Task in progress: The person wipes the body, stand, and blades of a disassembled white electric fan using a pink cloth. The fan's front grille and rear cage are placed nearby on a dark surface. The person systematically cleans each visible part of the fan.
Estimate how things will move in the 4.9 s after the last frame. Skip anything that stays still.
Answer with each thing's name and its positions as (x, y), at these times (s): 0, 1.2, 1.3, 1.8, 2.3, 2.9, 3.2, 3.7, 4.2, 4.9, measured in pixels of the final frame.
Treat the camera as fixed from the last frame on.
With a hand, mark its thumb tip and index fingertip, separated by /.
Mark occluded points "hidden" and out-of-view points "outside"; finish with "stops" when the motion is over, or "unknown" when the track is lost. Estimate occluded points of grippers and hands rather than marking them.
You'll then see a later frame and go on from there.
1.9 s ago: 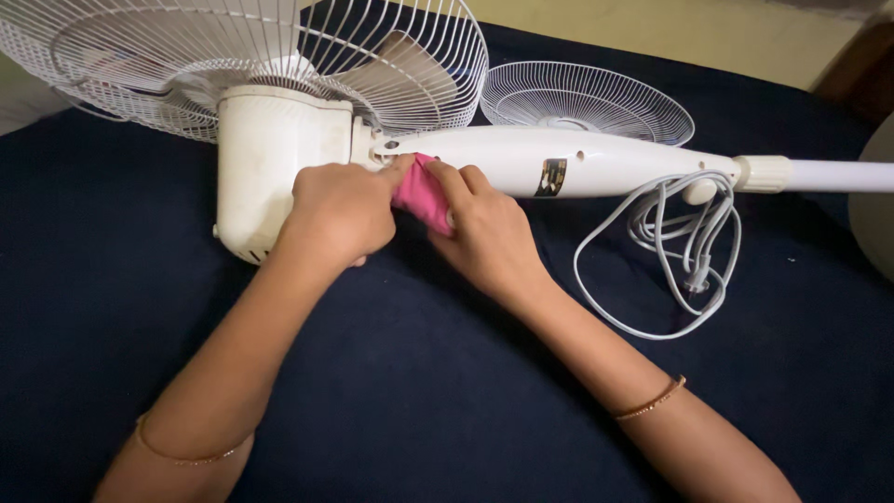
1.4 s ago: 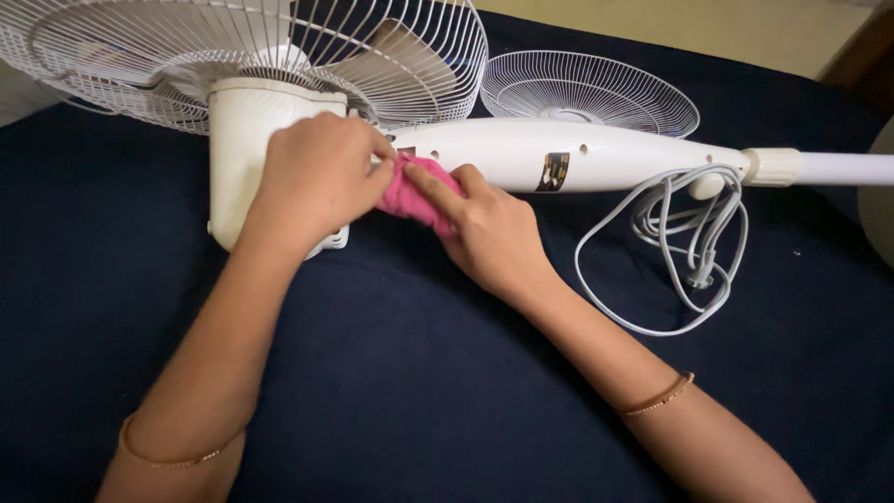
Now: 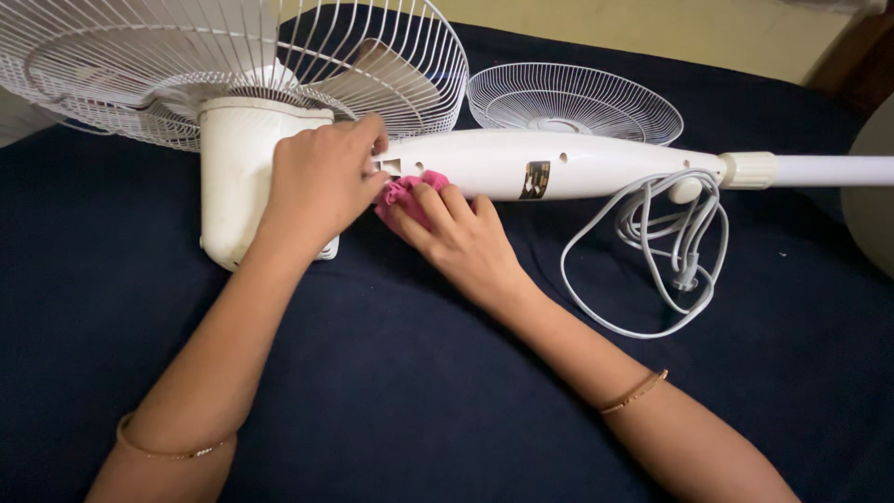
pink cloth: (407, 198) (544, 139) (542, 128) (491, 120) (473, 122) (380, 164) (377, 159) (355, 172) (405, 188) (416, 150)
white pedestal fan: (402, 156) (432, 155) (432, 154) (413, 145) (406, 156) (407, 151) (406, 150) (398, 153) (387, 157) (392, 158)
left hand: (383, 175)/(370, 153) (406, 204)/(422, 142) (404, 212)/(426, 142) (382, 187)/(392, 123) (384, 195)/(389, 131) (341, 183)/(358, 136) (326, 165)/(336, 129) (290, 141)/(281, 110) (309, 142)/(302, 126) (352, 183)/(354, 145)
right hand: (419, 230)/(392, 198) (564, 155)/(558, 124) (554, 151)/(549, 114) (487, 122)/(485, 114) (466, 132)/(477, 119) (384, 206)/(354, 165) (379, 215)/(344, 179) (375, 207)/(349, 182) (404, 205)/(414, 189) (439, 175)/(424, 145)

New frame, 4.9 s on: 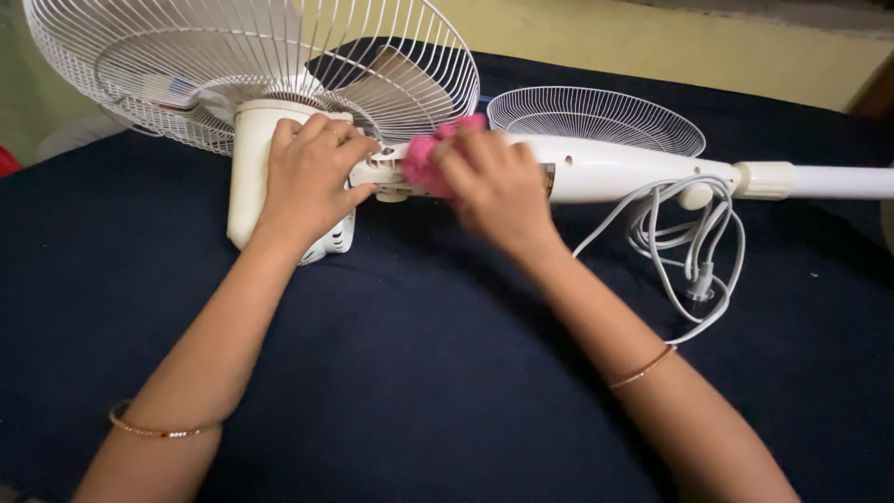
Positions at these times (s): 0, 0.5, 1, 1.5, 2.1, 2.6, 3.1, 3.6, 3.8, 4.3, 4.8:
pink cloth: (433, 158) (443, 180) (515, 146) (496, 142) (517, 141) (626, 129) (596, 131) (507, 146) (461, 163) (431, 184) (403, 221)
white pedestal fan: (411, 166) (412, 168) (408, 165) (417, 163) (428, 165) (433, 163) (431, 168) (433, 172) (430, 173) (425, 168) (429, 176)
left hand: (372, 190)/(375, 153) (380, 188)/(380, 151) (425, 229)/(448, 162) (439, 237)/(480, 180) (435, 231)/(469, 167) (435, 218)/(452, 136) (422, 210)/(449, 141) (380, 193)/(401, 153) (379, 195)/(400, 154) (377, 185)/(396, 155) (265, 145)/(249, 146)
right hand: (454, 182)/(441, 153) (437, 210)/(447, 193) (537, 145)/(526, 127) (519, 158)/(507, 128) (529, 170)/(536, 143) (633, 133)/(649, 127) (593, 139)/(613, 131) (504, 186)/(516, 143) (476, 202)/(465, 156) (450, 220)/(429, 183) (415, 247)/(411, 205)

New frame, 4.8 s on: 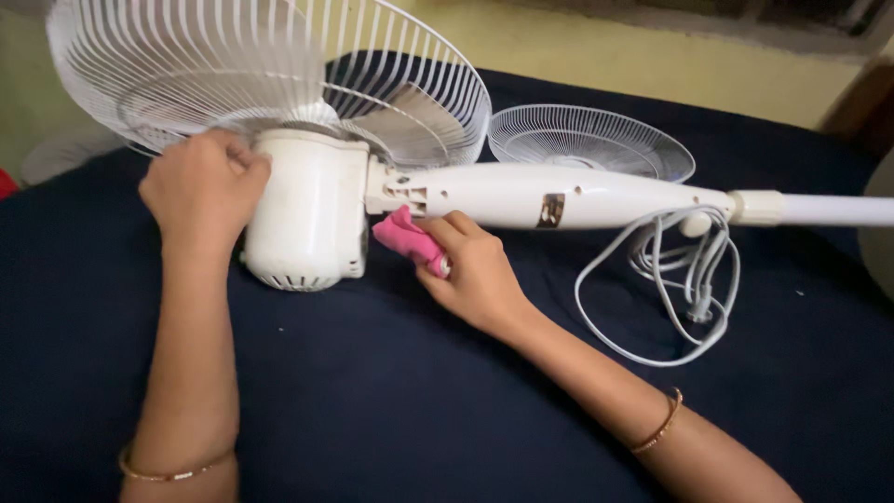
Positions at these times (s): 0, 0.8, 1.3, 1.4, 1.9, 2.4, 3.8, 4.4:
pink cloth: (409, 239) (343, 300) (305, 166) (306, 188) (275, 262) (263, 221) (412, 147) (633, 38)
white pedestal fan: (432, 191) (427, 192) (438, 195) (435, 197) (421, 195) (436, 196) (416, 189) (404, 58)
left hand: (266, 160)/(249, 160) (272, 167)/(246, 185) (254, 172)/(247, 171) (248, 167)/(245, 164) (225, 156)/(221, 154) (221, 177)/(234, 167) (322, 143)/(316, 143) (583, 113)/(613, 48)
right hand: (421, 265)/(417, 223) (374, 313)/(348, 282) (329, 192)/(311, 152) (331, 227)/(304, 176) (314, 276)/(278, 246) (264, 257)/(247, 236) (422, 165)/(409, 165) (661, 52)/(635, 27)

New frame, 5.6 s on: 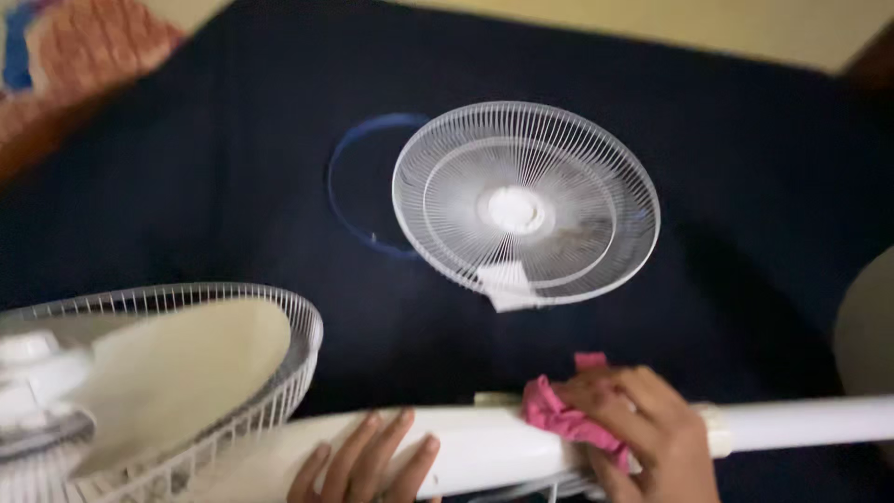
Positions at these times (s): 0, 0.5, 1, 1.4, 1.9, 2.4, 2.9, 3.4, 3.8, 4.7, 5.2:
pink cloth: (570, 411) (549, 407) (531, 417) (535, 387) (534, 363) (544, 371) (397, 309) (400, 328) (411, 273) (331, 257) (260, 378)
white pedestal fan: (321, 454) (315, 430) (323, 407) (348, 406) (349, 398) (332, 394) (337, 448) (356, 447) (359, 398) (346, 390) (370, 390)
left hand: (433, 481)/(427, 440) (419, 451)/(410, 423) (373, 447)/(351, 423) (408, 436)/(387, 422) (332, 454)/(334, 429) (217, 348)/(206, 379) outside outside outside/(115, 451) (200, 415)/(159, 368) (216, 385)/(228, 328)
right hand: (588, 446)/(567, 388) (557, 418)/(544, 386) (544, 432)/(530, 395) (548, 406)/(544, 381) (550, 377)/(548, 357) (557, 382)/(553, 366) (377, 305)/(394, 314) (390, 322)/(383, 322) (416, 272)/(407, 270) (343, 300)/(337, 259) (244, 407)/(249, 394)

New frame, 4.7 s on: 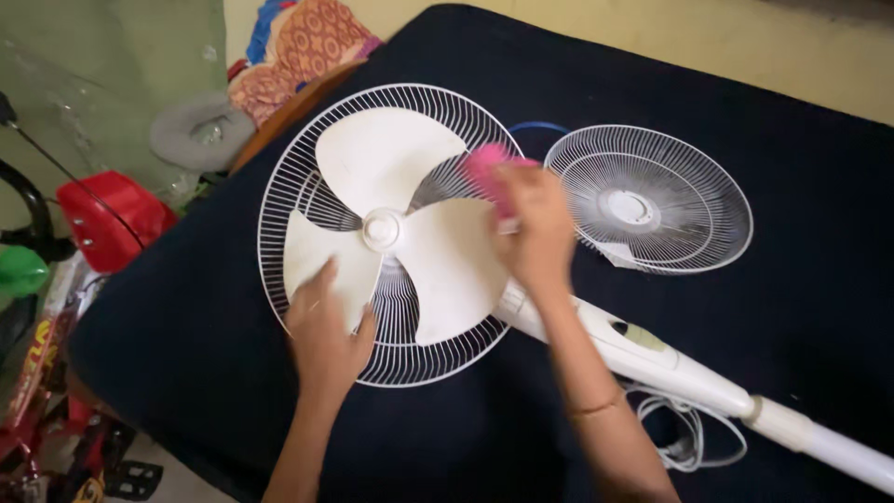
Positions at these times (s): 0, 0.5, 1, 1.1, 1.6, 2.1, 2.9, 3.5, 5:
pink cloth: (492, 173) (412, 279) (382, 336) (388, 280) (420, 232) (422, 283) (437, 303) (443, 289) (418, 310)
left hand: (366, 306)/(333, 266) (358, 281)/(368, 233) (368, 289)/(348, 228) (373, 288)/(346, 226) (429, 298)/(380, 242) (425, 306)/(381, 242) (421, 309)/(382, 244) (399, 286)/(373, 235) (403, 257)/(395, 220)
right hand: (497, 215)/(501, 176) (402, 302)/(403, 291) (407, 343)/(383, 330) (405, 290)/(389, 268) (424, 258)/(408, 229) (437, 306)/(416, 280) (442, 314)/(437, 301) (461, 312)/(443, 272) (429, 318)/(418, 306)

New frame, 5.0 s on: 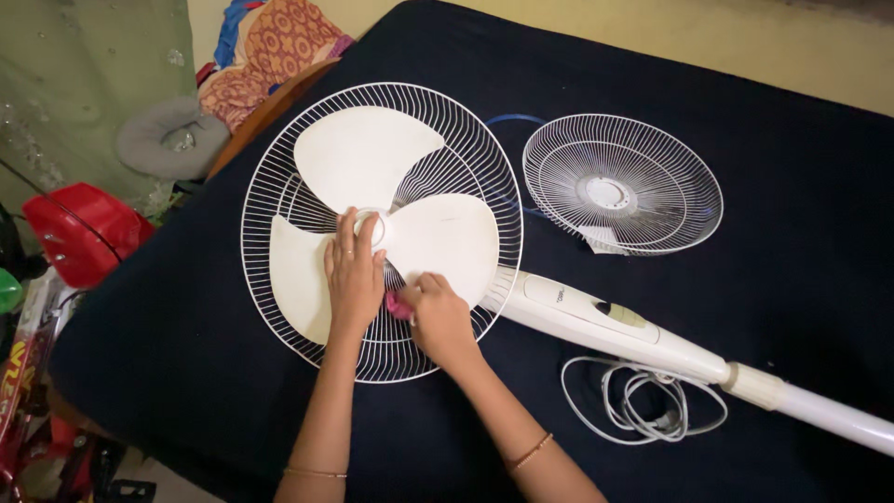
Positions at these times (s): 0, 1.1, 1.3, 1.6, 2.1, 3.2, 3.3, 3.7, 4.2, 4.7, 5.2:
pink cloth: (400, 303) (425, 230) (407, 274) (395, 333) (446, 215) (402, 317) (407, 311) (480, 197) (466, 256) (456, 291) (467, 298)
left hand: (383, 253)/(372, 217) (384, 258)/(371, 219) (382, 261)/(372, 223) (383, 261)/(372, 224) (381, 258)/(367, 220) (387, 273)/(389, 234) (404, 275)/(387, 230) (415, 283)/(402, 232) (408, 283)/(404, 235) (408, 272)/(403, 240) (446, 287)/(454, 273)
right hand: (411, 310)/(400, 300) (440, 245)/(423, 221) (421, 290)/(404, 270) (400, 334)/(400, 330) (461, 245)/(447, 210) (416, 320)/(401, 309) (430, 313)/(404, 294) (484, 219)/(477, 185) (467, 287)/(470, 243) (463, 287)/(454, 261) (478, 304)/(523, 244)

